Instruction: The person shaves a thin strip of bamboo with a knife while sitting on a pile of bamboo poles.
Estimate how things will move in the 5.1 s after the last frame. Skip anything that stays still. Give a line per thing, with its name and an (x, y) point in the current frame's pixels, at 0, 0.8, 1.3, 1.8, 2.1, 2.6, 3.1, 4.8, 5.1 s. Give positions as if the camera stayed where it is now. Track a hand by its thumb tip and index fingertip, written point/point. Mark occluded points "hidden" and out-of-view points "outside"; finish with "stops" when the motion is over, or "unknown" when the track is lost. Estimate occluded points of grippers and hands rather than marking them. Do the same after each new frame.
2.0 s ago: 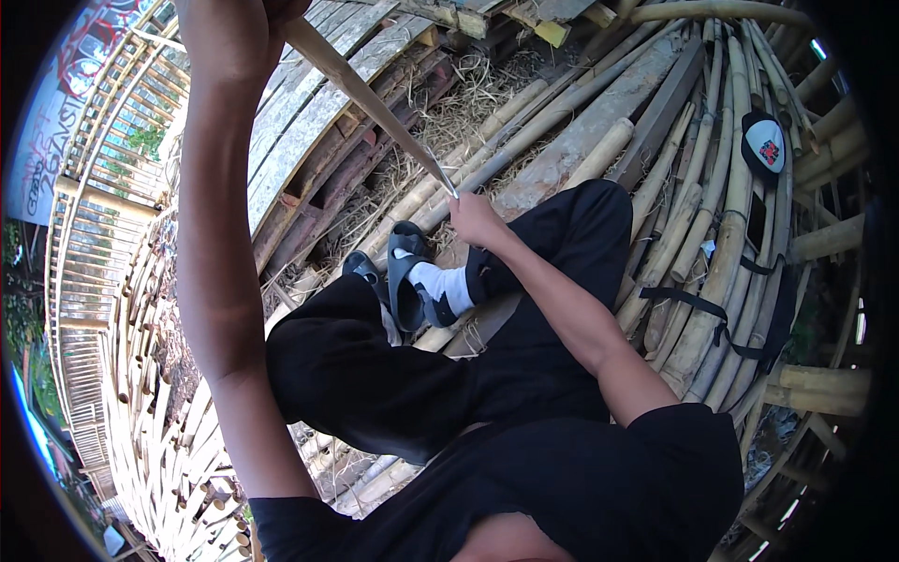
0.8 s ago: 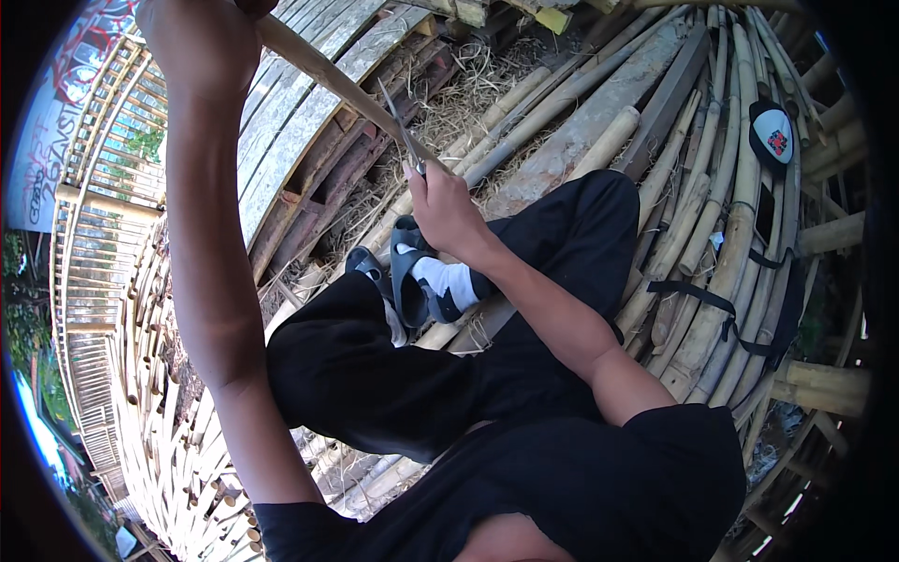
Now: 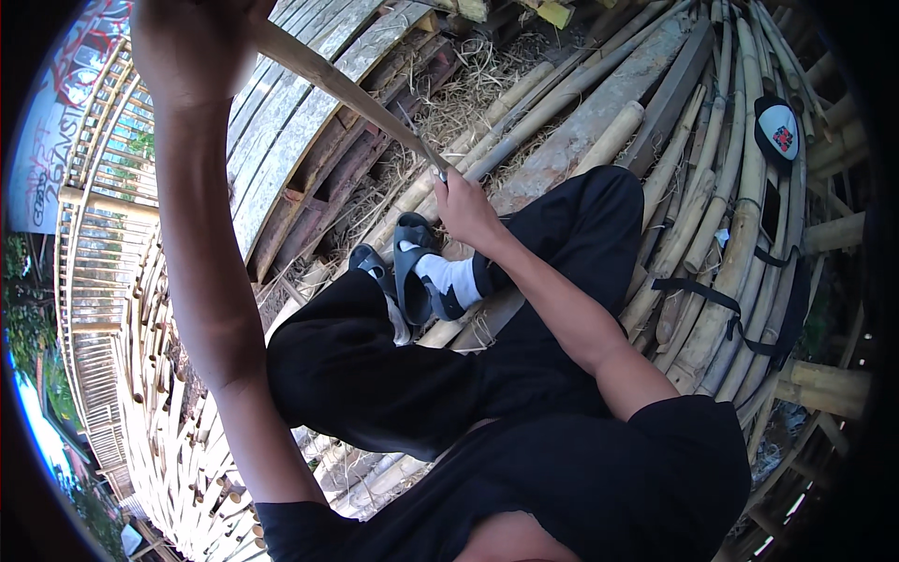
long thin bamboo strip: (334, 83) (335, 80) (333, 75) (340, 77) (344, 78) (323, 83) (312, 83) (322, 82) (329, 81)
knife with black handle: (437, 164) (458, 195) (422, 150) (435, 158) (409, 135) (392, 142) (385, 138) (474, 191) (500, 184)
right hand: (430, 174)/(441, 183) (456, 208)/(466, 221) (424, 168)/(430, 184) (432, 165)/(439, 175) (407, 163)/(414, 174) (397, 163)/(406, 179) (400, 160)/(408, 171) (472, 202)/(474, 220) (499, 198)/(499, 215)

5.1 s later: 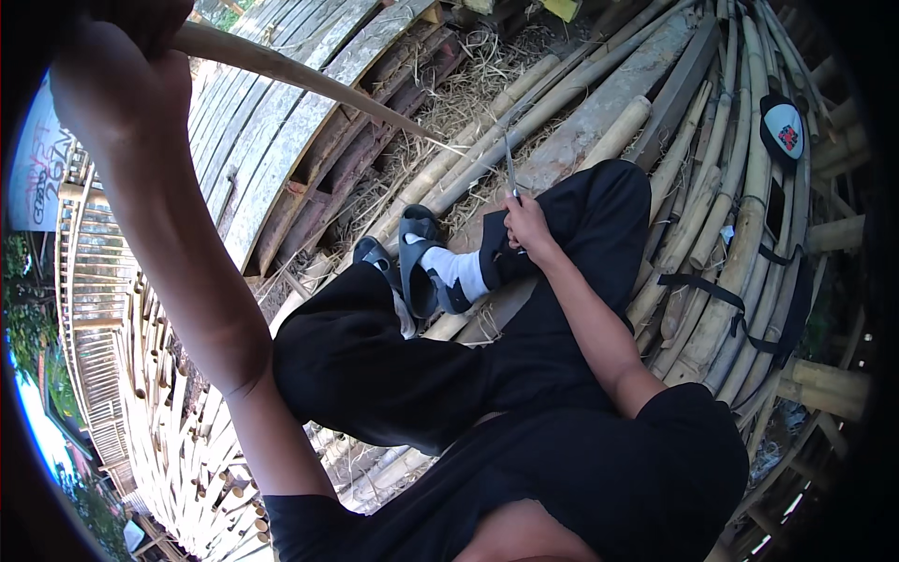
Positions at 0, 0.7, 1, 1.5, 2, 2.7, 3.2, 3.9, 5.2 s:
long thin bamboo strip: (346, 70) (354, 71) (289, 55) (257, 93) (261, 75) (245, 74) (241, 67) (239, 63) (225, 84)
knife with black handle: (511, 178) (499, 190) (495, 190) (490, 186) (410, 158) (404, 160) (389, 147) (404, 147) (367, 154)
right hand: (509, 193)/(509, 210) (493, 199)/(497, 211) (490, 200)/(495, 211) (487, 199)/(490, 213) (420, 175)/(418, 210) (402, 165)/(399, 201) (394, 157)/(388, 199) (403, 153)/(396, 191) (377, 159)/(370, 204)

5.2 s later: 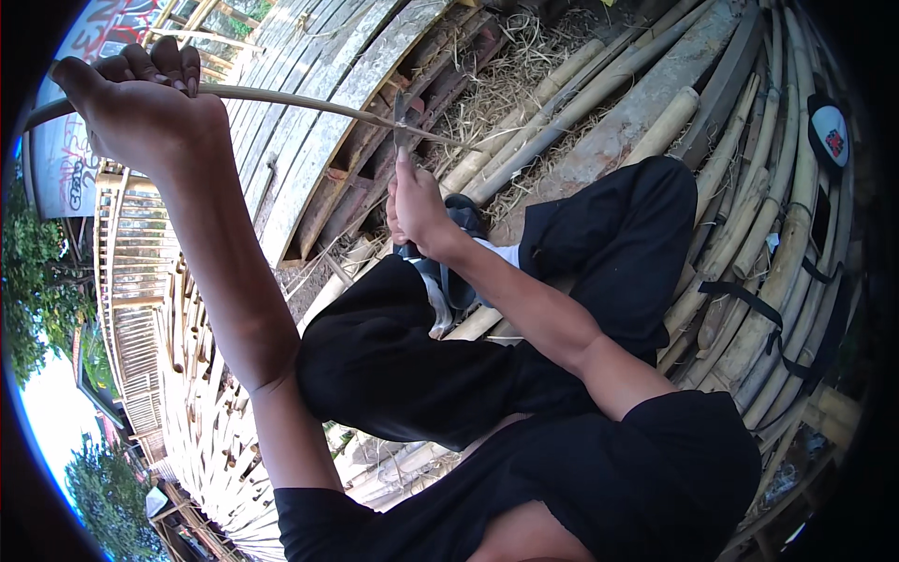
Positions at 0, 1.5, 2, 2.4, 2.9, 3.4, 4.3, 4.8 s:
long thin bamboo strip: (236, 91) (223, 92) (223, 95) (214, 100) (217, 97) (234, 89) (221, 93) (253, 102)
knife with black handle: (402, 143) (406, 142) (423, 126) (392, 138) (396, 111) (407, 127) (437, 128) (546, 188)
right hand: (413, 148)/(406, 194) (415, 131)/(420, 168) (431, 135)/(426, 164) (397, 144)/(391, 180) (402, 112)/(399, 158) (412, 106)/(405, 146) (442, 114)/(454, 145) (530, 206)/(544, 210)

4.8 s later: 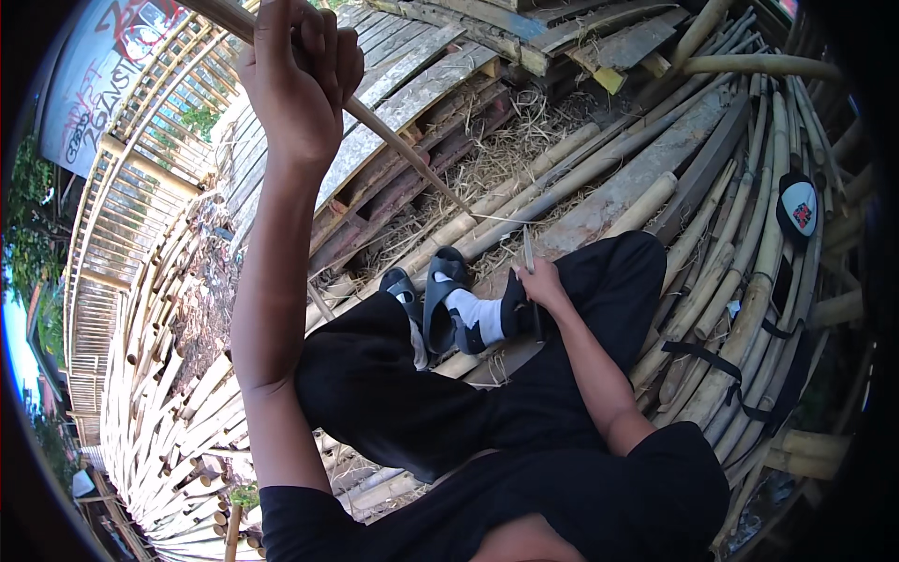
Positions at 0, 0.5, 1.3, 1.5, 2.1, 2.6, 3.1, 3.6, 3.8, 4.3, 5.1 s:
long thin bamboo strip: (354, 108) (348, 96) (338, 78) (316, 86) (303, 117) (315, 140) (306, 140) (307, 147) (307, 139) (302, 146) (305, 138)
knife with black handle: (528, 253) (516, 244) (522, 230) (480, 201) (419, 190) (431, 203) (444, 210) (443, 201) (444, 200) (455, 210) (458, 213)
left hand: outside/(315, 46) (385, 59)/(383, 123) (376, 55)/(386, 108) (349, 62)/(367, 110) (315, 81)/(341, 133) (333, 100)/(353, 153) (316, 102)/(339, 154) (315, 109)/(340, 159) (320, 99)/(343, 151) (318, 103)/(341, 153) (318, 96)/(341, 147)
right hand: (512, 268)/(524, 273) (519, 255)/(518, 255) (520, 251)/(517, 265) (481, 224)/(480, 241) (423, 217)/(435, 214) (432, 225)/(440, 226) (440, 222)/(450, 222) (438, 223)/(448, 222) (435, 225)/(444, 227) (452, 230)/(459, 228) (451, 230)/(459, 234)

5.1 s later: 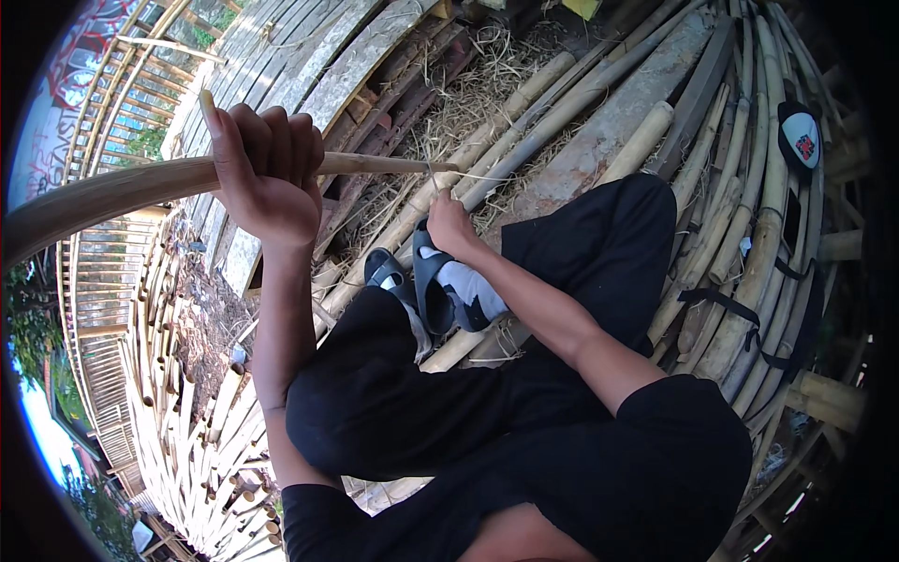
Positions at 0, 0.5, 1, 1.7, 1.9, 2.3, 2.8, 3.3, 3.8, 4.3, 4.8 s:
long thin bamboo strip: (205, 174) (195, 184) (194, 177) (195, 185) (195, 182) (190, 179) (192, 173) (192, 178) (193, 190) stops
knife with black handle: (431, 178) (396, 175) (397, 177) (425, 186) (424, 179) (422, 196) (445, 192) (419, 174) (395, 177) stops
left hand: (205, 113)/(256, 165) (194, 120)/(241, 170) (194, 121)/(241, 168) (198, 120)/(241, 171) (195, 116)/(240, 167) (183, 119)/(234, 167) (187, 108)/(237, 157) (188, 119)/(239, 166) (192, 140)/(243, 184) (192, 146)/(242, 188) (191, 143)/(245, 179)
right hand: (428, 199)/(437, 201) (398, 202)/(408, 206) (399, 199)/(409, 201) (418, 196)/(429, 203) (424, 205)/(426, 216) (419, 218)/(428, 215) (437, 209)/(445, 212) (427, 201)/(434, 209) (416, 202)/(423, 213) stops

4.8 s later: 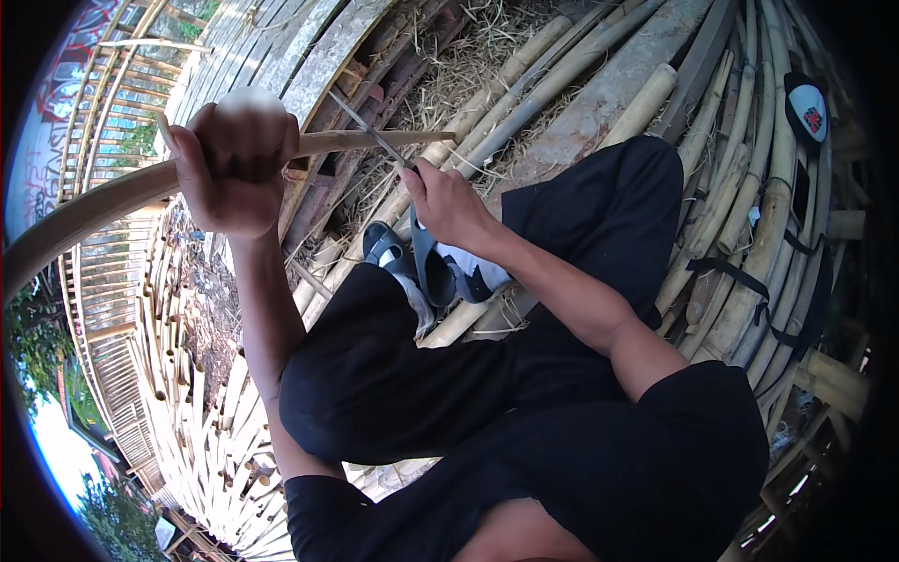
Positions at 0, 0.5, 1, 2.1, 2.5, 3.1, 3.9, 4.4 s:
long thin bamboo strip: (169, 178) (174, 184) (177, 173) stops
knife with black handle: (385, 145) (361, 144) (411, 143) (389, 149) (414, 149) (403, 153) (390, 146) (382, 150)
left hand: (160, 136)/(220, 164) (171, 143)/(228, 178) (176, 131)/(236, 164) (181, 128)/(238, 164) (180, 121)/(233, 158) stops
right hand: (400, 172)/(417, 184) (388, 177)/(406, 189) (425, 168)/(443, 182) (411, 173)/(425, 198) (418, 172)/(436, 196) (417, 174)/(436, 193) (406, 172)/(424, 178) (408, 177)/(429, 187)

